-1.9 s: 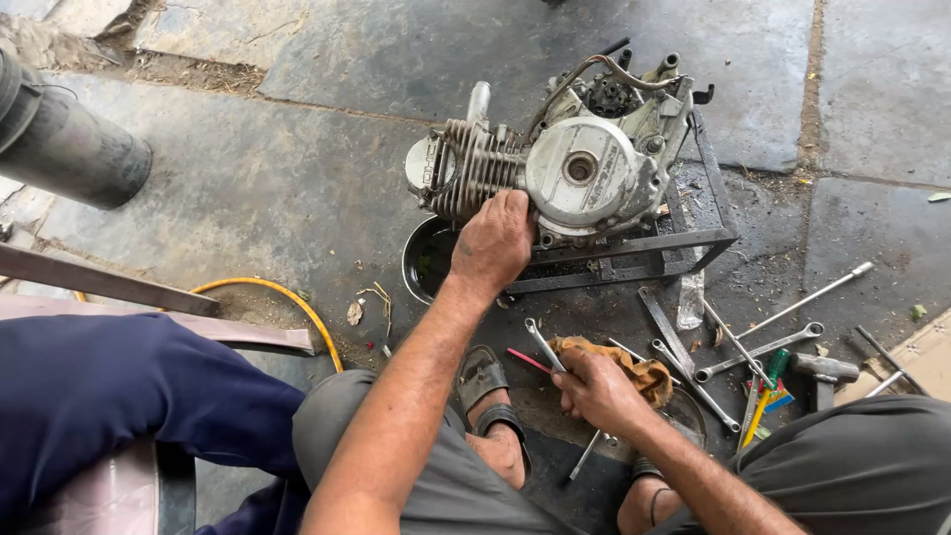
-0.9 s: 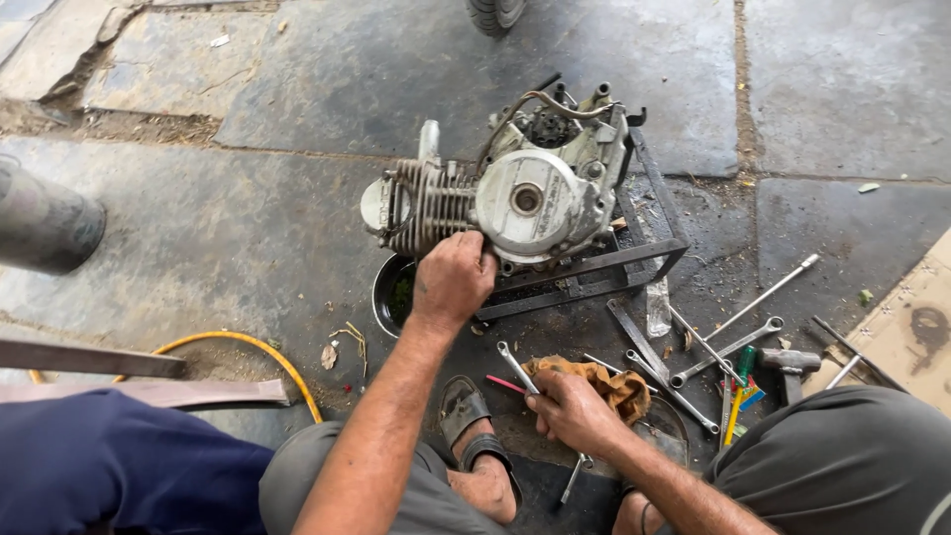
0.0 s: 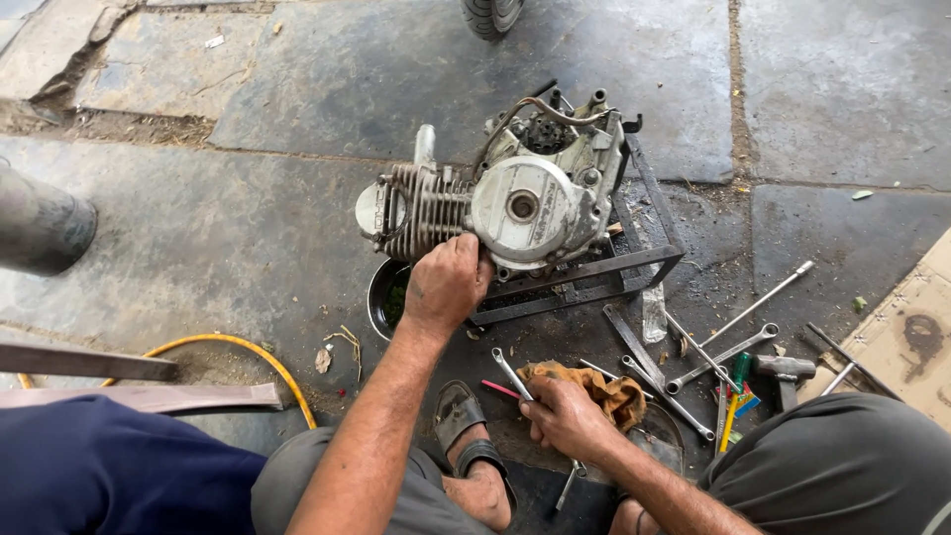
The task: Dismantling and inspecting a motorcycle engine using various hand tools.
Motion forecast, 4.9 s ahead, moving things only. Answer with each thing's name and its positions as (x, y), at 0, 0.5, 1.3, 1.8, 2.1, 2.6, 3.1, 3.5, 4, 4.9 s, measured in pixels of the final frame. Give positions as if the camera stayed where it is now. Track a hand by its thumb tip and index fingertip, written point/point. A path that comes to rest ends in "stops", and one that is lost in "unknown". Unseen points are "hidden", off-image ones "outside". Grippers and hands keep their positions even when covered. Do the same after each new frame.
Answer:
right hand: (522, 404)/(528, 414) (523, 405)/(526, 412) (524, 403)/(526, 410) (529, 387)/(525, 383) (532, 389)/(526, 383) (531, 388)/(524, 388) stops

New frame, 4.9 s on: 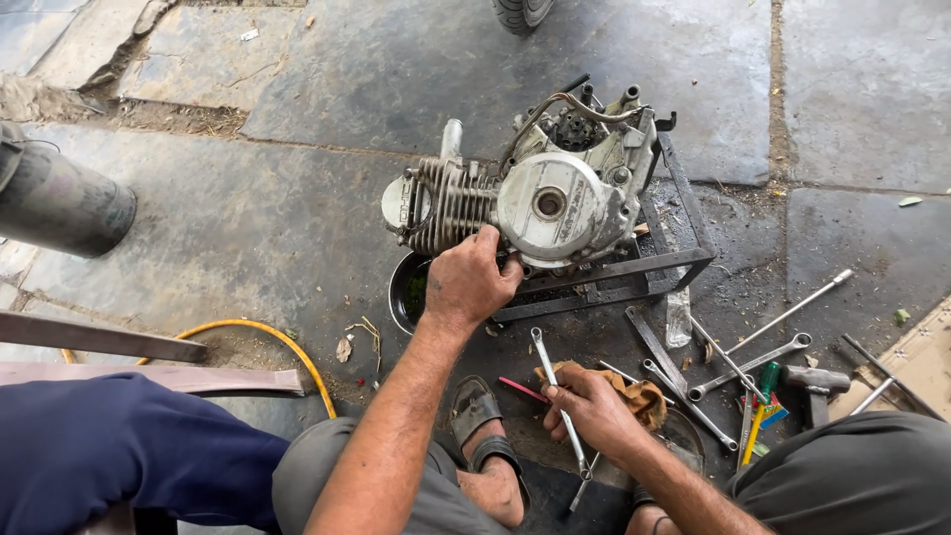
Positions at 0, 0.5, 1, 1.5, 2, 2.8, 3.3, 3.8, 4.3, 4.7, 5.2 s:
left hand: (511, 257)/(493, 247) (510, 253)/(496, 253) (502, 253)/(494, 253) (505, 255)/(496, 247) (505, 250)/(496, 250) (507, 254)/(499, 251) (507, 249)/(500, 243) (514, 252)/(497, 237) (519, 253)/(509, 251) (509, 253)/(507, 233) (512, 247)/(507, 242)

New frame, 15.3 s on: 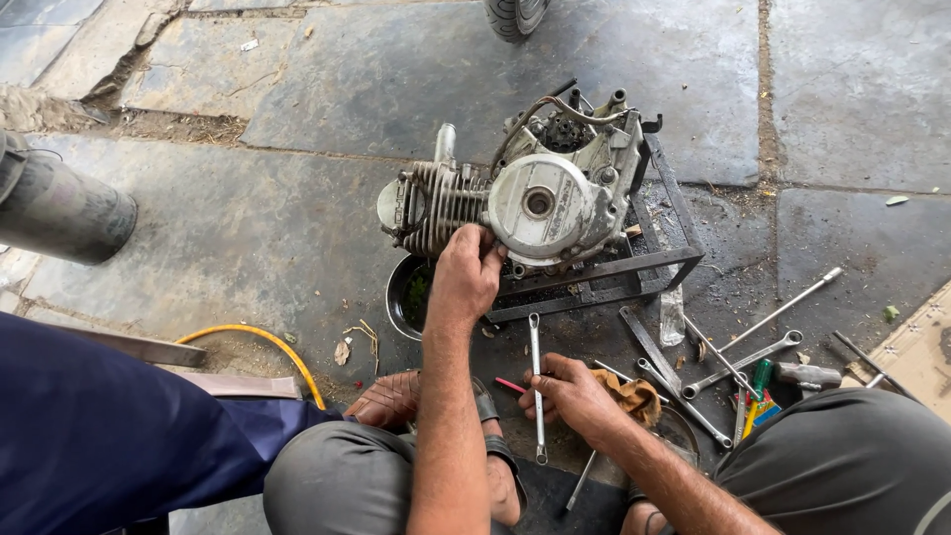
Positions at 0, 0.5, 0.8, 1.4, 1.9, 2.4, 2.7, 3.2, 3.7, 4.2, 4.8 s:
silver double-ended ring spanner: (538, 388) (537, 384) (550, 379) (546, 394) (550, 370) (554, 379) (561, 370) (560, 371) (561, 371) (561, 370) (564, 362)
left hand: (499, 245)/(490, 247) (494, 246)/(487, 248) (492, 253)/(486, 228) (487, 256)/(485, 249) (481, 258)/(479, 256) (496, 253)/(485, 239) (490, 253)/(483, 248) (497, 253)/(485, 250) (496, 254)/(489, 252) (495, 255)/(485, 254) (493, 252)/(490, 245)
right hand: (536, 375)/(526, 380) (535, 372)/(525, 376) (549, 358)/(532, 363) (532, 379)/(528, 381) (547, 370)/(541, 375) (546, 357)/(536, 372) (553, 351)/(543, 364) (552, 350)/(539, 363) (555, 350)/(540, 364) (555, 350)/(542, 363) (562, 345)/(545, 350)

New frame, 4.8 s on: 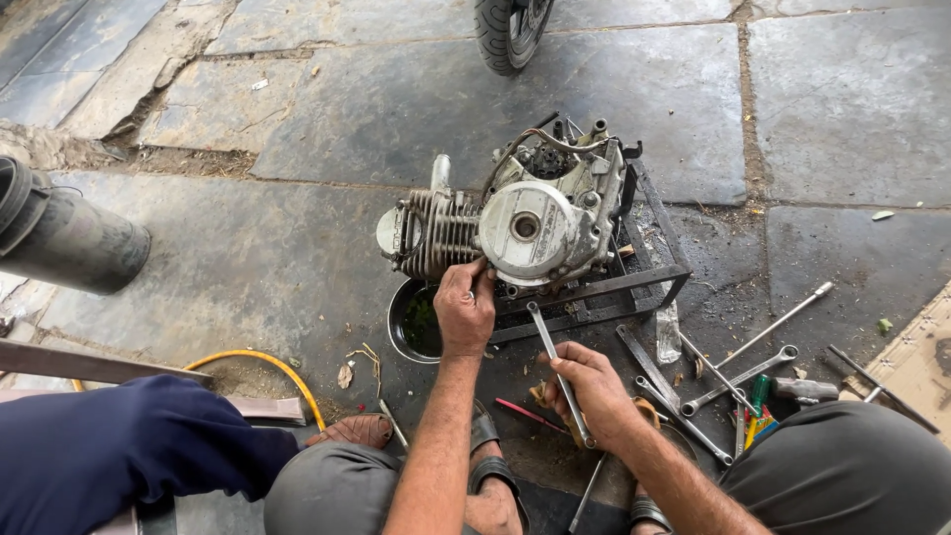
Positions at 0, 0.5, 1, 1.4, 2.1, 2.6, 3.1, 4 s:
silver double-ended ring spanner: (560, 374) (545, 376) (474, 329) (482, 322) (476, 332) (495, 335) (557, 320) (486, 343)
right hand: (558, 359)/(542, 363) (543, 362)/(532, 368) (475, 314)/(468, 313) (480, 311)/(479, 306) (467, 323)/(461, 328) (485, 323)/(475, 322) (554, 295)/(535, 299) (481, 334)/(472, 339)

